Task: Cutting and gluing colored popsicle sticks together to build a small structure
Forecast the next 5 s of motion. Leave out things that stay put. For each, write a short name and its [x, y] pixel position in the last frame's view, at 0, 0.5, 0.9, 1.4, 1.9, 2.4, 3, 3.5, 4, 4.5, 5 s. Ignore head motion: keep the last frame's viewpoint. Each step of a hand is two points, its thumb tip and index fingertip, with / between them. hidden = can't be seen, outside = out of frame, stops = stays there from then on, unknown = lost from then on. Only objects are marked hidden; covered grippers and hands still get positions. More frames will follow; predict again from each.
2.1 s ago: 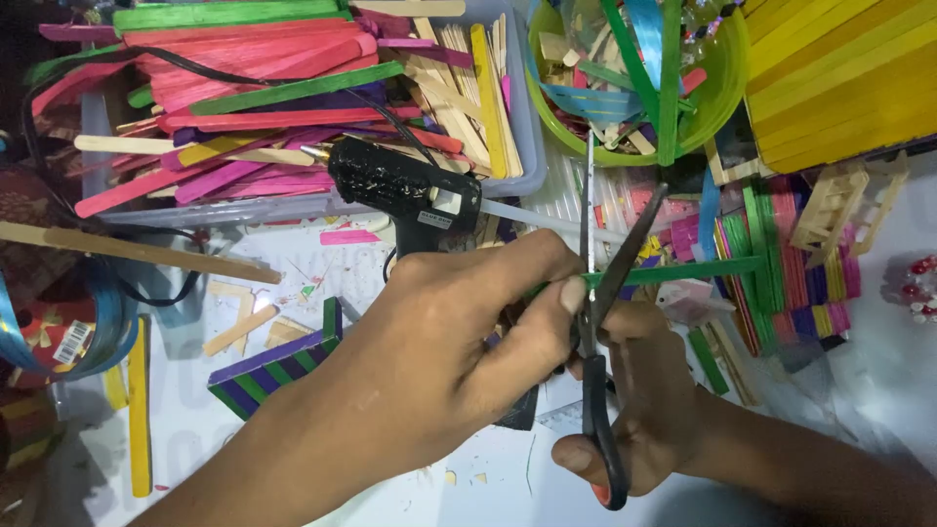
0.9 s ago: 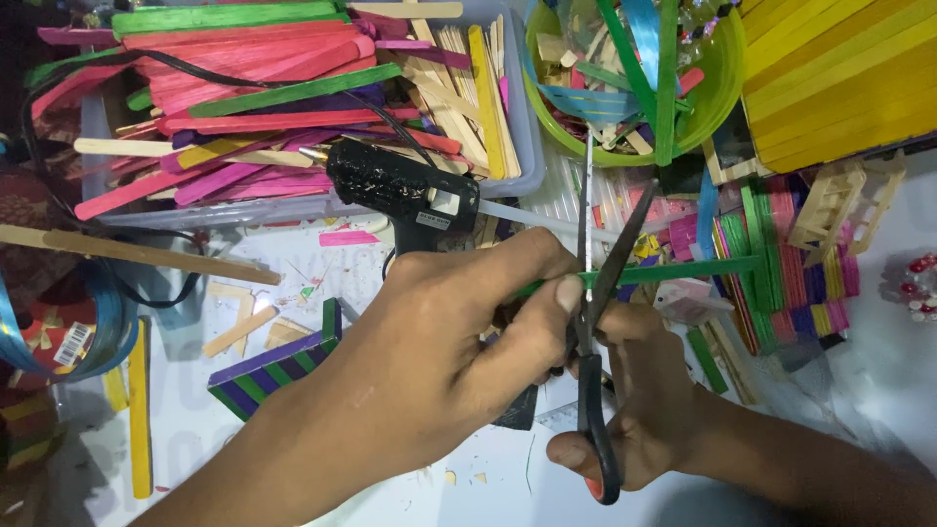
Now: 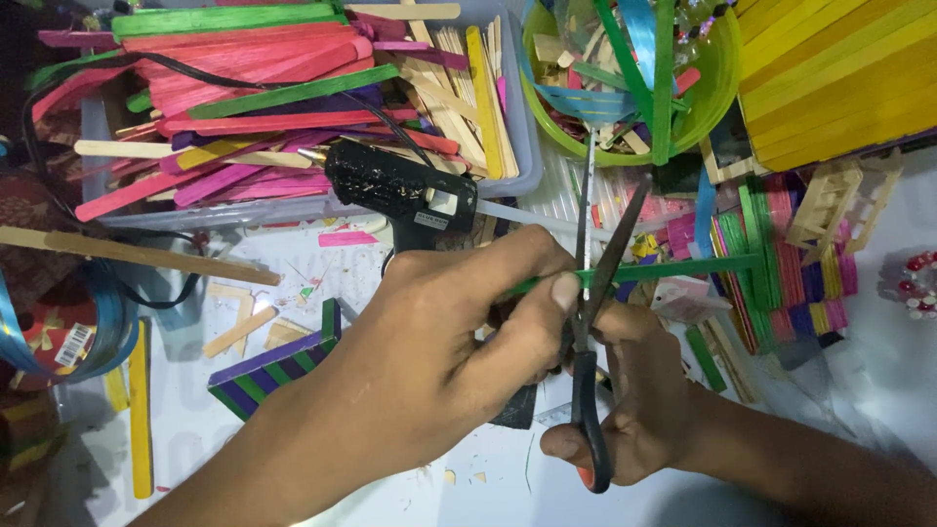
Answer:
black-handled scissors: [581, 329] [581, 328] [578, 328] [587, 334] [654, 301] outside [648, 310] [625, 275] [632, 290] stops
long green popsicle stick: [662, 269] [662, 271] [664, 272] [665, 289] [612, 55] [612, 55] [612, 55] [612, 55] [612, 55] [618, 61] [678, 67]
short green stick piece: hidden hidden hidden hidden [515, 272] [542, 248] [535, 336] [527, 383] [531, 386] [525, 383] [477, 356]
left hand: [560, 289]/[529, 332] [560, 287]/[545, 327] [560, 287]/[531, 330] [568, 298]/[533, 339] [542, 270]/[542, 309] [517, 276]/[591, 196] [523, 379]/[546, 333] [513, 406]/[513, 388] [524, 407]/[515, 396] [516, 408]/[505, 397] [475, 392]/[502, 341]
right hand: [553, 443]/[556, 369] [552, 439]/[554, 361] [554, 444]/[560, 342] [556, 447]/[568, 364] [597, 436]/[603, 273] [801, 347]/[859, 154] [710, 345]/[701, 330] [727, 311]/[686, 291] [619, 130]/[567, 78] [611, 87]/[618, 34] [682, 47]/[657, 6]

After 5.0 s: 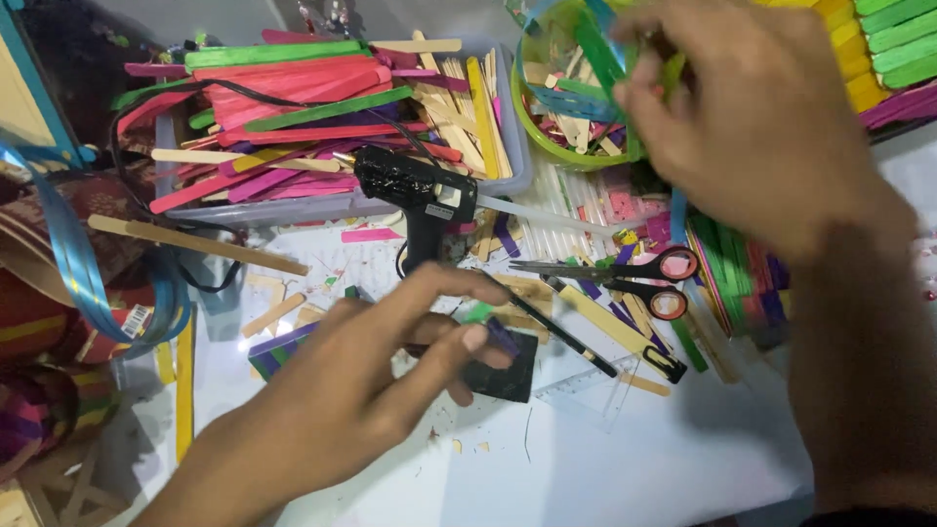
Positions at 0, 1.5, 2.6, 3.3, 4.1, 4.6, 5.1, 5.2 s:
green and purple striped stick structure: [286, 351] [286, 351] [286, 351] [286, 351] [286, 351] [322, 336] [349, 340] [344, 347]
long green popsicle stick: [627, 81] [560, 273] stops
short green stick piece: [477, 313] [492, 349] [487, 346] [502, 339] [517, 332] [491, 343] [465, 353] [463, 347]
left hand: [476, 339]/[498, 304] [463, 384]/[448, 342] [461, 378]/[450, 351] [459, 377]/[448, 346] [492, 370]/[470, 367] [370, 322]/[365, 297] [327, 368]/[347, 314] [343, 378]/[363, 325]
right hand: [637, 68]/[615, 37] [499, 348]/[489, 342] [474, 349]/[477, 349] [488, 337]/[486, 335] [504, 348]/[504, 347] [503, 359]/[518, 360] [468, 364]/[445, 347] [459, 364]/[447, 296]

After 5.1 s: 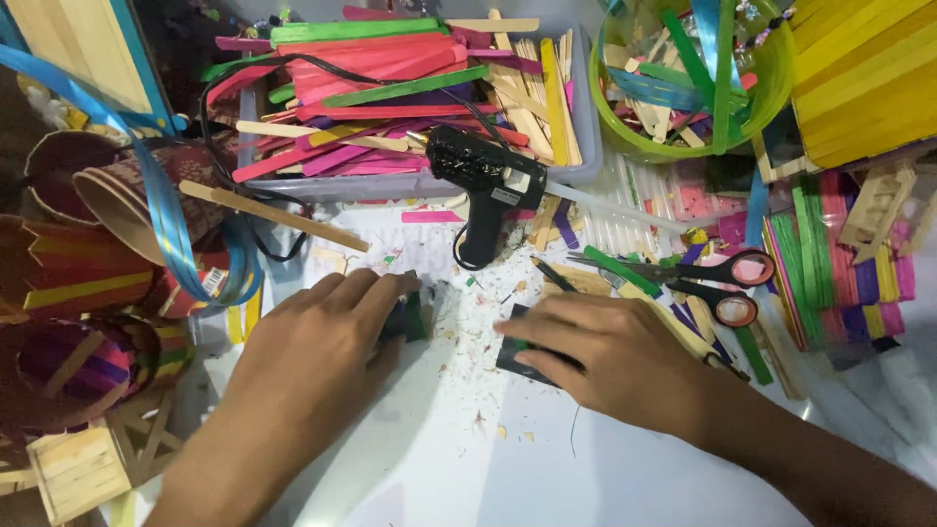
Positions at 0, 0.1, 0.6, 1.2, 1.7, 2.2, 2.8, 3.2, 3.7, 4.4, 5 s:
black hot glue gun: [486, 170] [486, 170] [487, 172] [627, 207] [647, 273] [667, 261] [644, 292] [629, 323] [616, 325] [619, 320] [626, 318]
green and purple striped stick structure: [406, 318] [405, 323] [433, 360] [425, 336] [472, 311] [490, 285] [466, 269] [489, 263] [493, 266] [494, 263] [491, 258]
left hand: [381, 343]/[404, 292] [400, 353]/[421, 304] [408, 386]/[450, 329] [397, 368]/[399, 284] [452, 298]/[514, 234] [520, 336]/[475, 248] [470, 315]/[444, 223] [490, 282]/[461, 222] [489, 290]/[467, 223] [488, 287]/[468, 220] [487, 286]/[461, 216]
right hand: [520, 352]/[498, 333] [512, 351]/[504, 282] [478, 236]/[482, 215] [573, 260]/[585, 211] [561, 287]/[562, 244] [591, 271]/[589, 248] [600, 294]/[598, 304] [594, 324]/[588, 325] [588, 322]/[592, 327] [594, 322]/[600, 323] [591, 338]/[595, 317]

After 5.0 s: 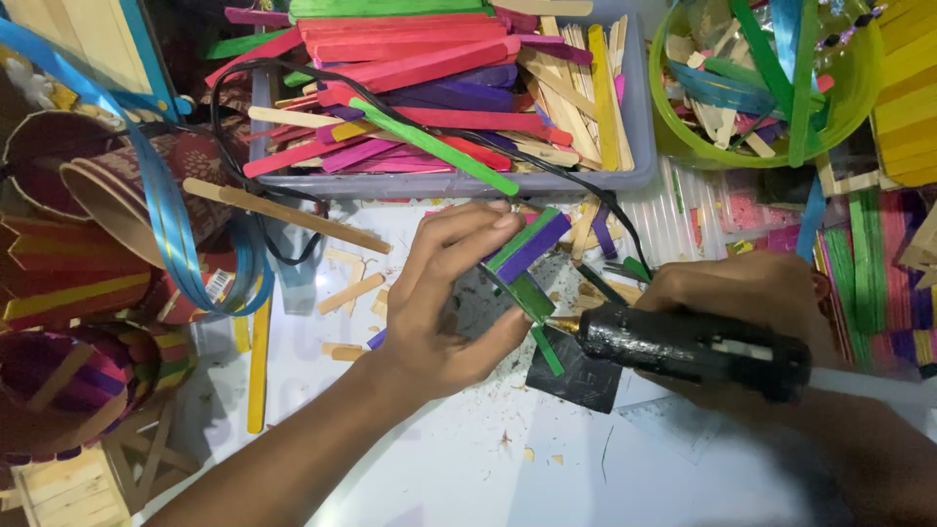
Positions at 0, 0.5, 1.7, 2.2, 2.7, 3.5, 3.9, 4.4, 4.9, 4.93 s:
black hot glue gun: [691, 351] [684, 347] [686, 334] [687, 334] [690, 332] [686, 333] [685, 335] [692, 327] stops
right hand: [633, 361]/[638, 338] [625, 354]/[637, 339] [630, 339]/[645, 335] [629, 344]/[647, 335] [631, 343]/[646, 334] [622, 343]/[649, 331] [627, 344]/[651, 337] [628, 342]/[661, 334] stops

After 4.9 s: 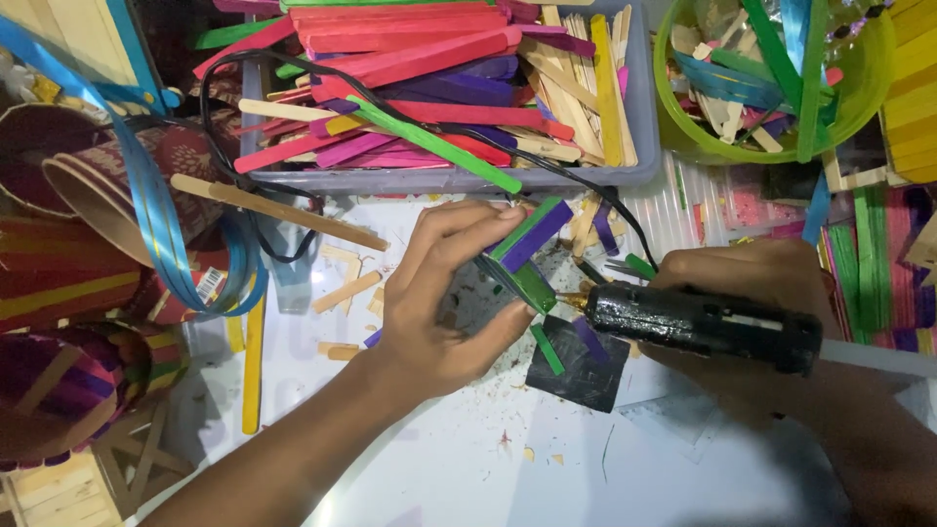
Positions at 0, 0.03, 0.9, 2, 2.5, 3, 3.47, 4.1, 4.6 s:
black hot glue gun: [700, 326] [700, 326] [710, 331] [567, 189] [513, 184] [528, 193] stops
green and purple striped stick structure: [523, 256] [523, 256] [522, 261] [548, 441] [542, 427] [514, 353] [534, 321] [544, 312] [529, 327]
short purple stick piece: [590, 340] [590, 340] [590, 340] hidden hidden hidden [598, 340] [661, 390] [612, 397]
left hand: [530, 295]/[506, 218] [530, 295]/[508, 219] [527, 300]/[508, 221] [541, 466]/[541, 380] [549, 455]/[531, 371] [539, 396]/[502, 307] [541, 360]/[508, 282] [542, 358]/[513, 282] [537, 393]/[514, 287]
right hand: [633, 336]/[667, 335] [633, 336]/[666, 334] [637, 343]/[677, 336] [557, 251]/[556, 246] [520, 231]/[509, 217] [613, 304]/[596, 282] [599, 347]/[575, 315] [656, 406]/[681, 360] [615, 414]/[648, 394]

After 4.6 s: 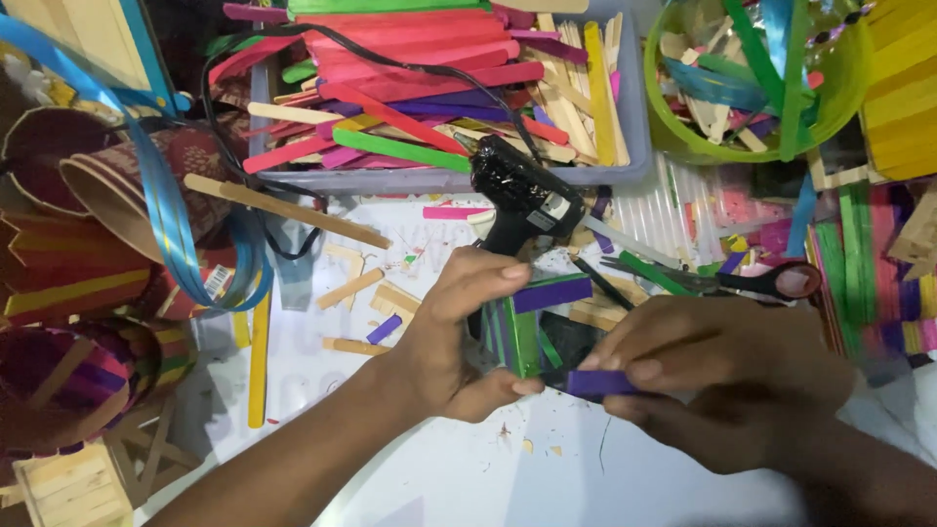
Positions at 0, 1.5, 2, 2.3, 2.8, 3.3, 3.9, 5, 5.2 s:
green and purple striped stick structure: [527, 319] [530, 335] [531, 337] [533, 338] [535, 339] [533, 335] [533, 326] stops
short purple stick piece: [606, 382] [562, 376] [548, 377] [549, 379] [549, 382] [546, 376] [562, 358] stops
left hand: [535, 383]/[512, 280] [549, 407]/[533, 290] [547, 403]/[536, 293] [553, 401]/[541, 293] [560, 400]/[547, 298] [564, 390]/[540, 299] [564, 411]/[533, 276] [571, 407]/[539, 280] [571, 408]/[539, 282]
right hand: [610, 401]/[641, 379] [579, 393]/[589, 365] [561, 395]/[574, 373] [570, 395]/[569, 376] [570, 394]/[569, 378] [559, 379]/[555, 372] [589, 375]/[581, 345] [575, 379]/[572, 359] [576, 379]/[575, 362]

